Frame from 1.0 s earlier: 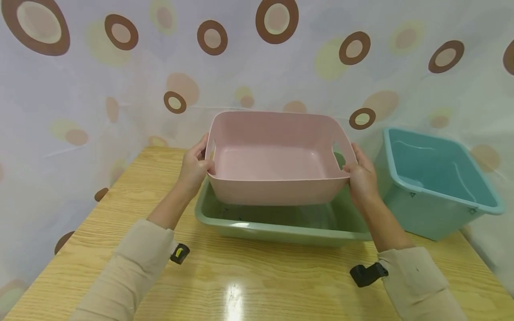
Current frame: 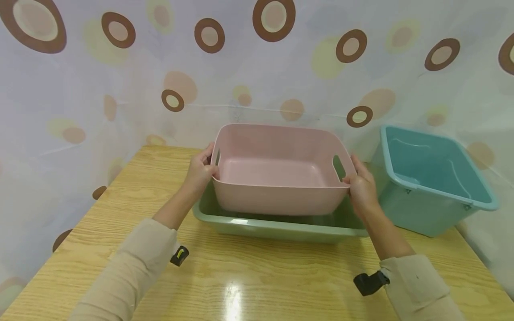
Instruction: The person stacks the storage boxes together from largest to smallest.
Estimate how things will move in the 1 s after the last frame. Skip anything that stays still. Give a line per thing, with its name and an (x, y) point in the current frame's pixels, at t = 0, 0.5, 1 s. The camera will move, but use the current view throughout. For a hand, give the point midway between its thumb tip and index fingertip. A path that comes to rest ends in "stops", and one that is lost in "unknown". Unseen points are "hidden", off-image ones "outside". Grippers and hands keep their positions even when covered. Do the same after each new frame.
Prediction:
pink storage box: (279, 169) (284, 176) (286, 179)
left hand: (224, 158) (231, 162) (233, 166)
right hand: (353, 166) (353, 173) (354, 178)

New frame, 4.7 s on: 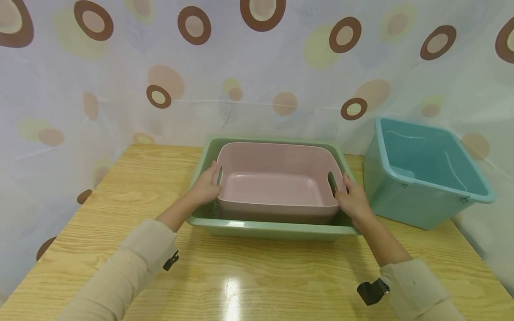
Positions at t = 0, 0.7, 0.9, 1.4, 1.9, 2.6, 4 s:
left hand: (224, 173) (231, 169) (234, 166) (248, 160) (270, 152) (309, 152) (323, 159)

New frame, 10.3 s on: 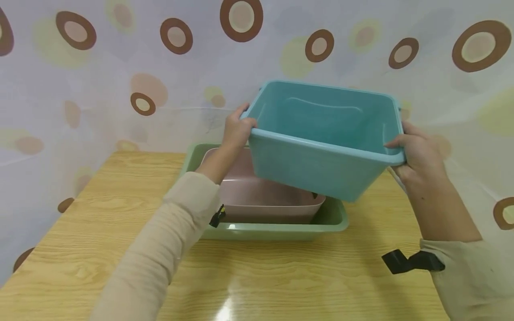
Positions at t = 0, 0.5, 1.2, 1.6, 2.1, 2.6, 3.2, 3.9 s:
blue storage box: (324, 138) (302, 136) (282, 136) (276, 142) (273, 145) (272, 151) (270, 158) (266, 165)
left hand: (258, 116) (241, 117) (224, 121) (223, 127) (218, 131) (216, 138) (217, 149) (215, 161)
right hand: (389, 132) (366, 132) (351, 131) (345, 136) (339, 139) (334, 145) (329, 153) (324, 164)

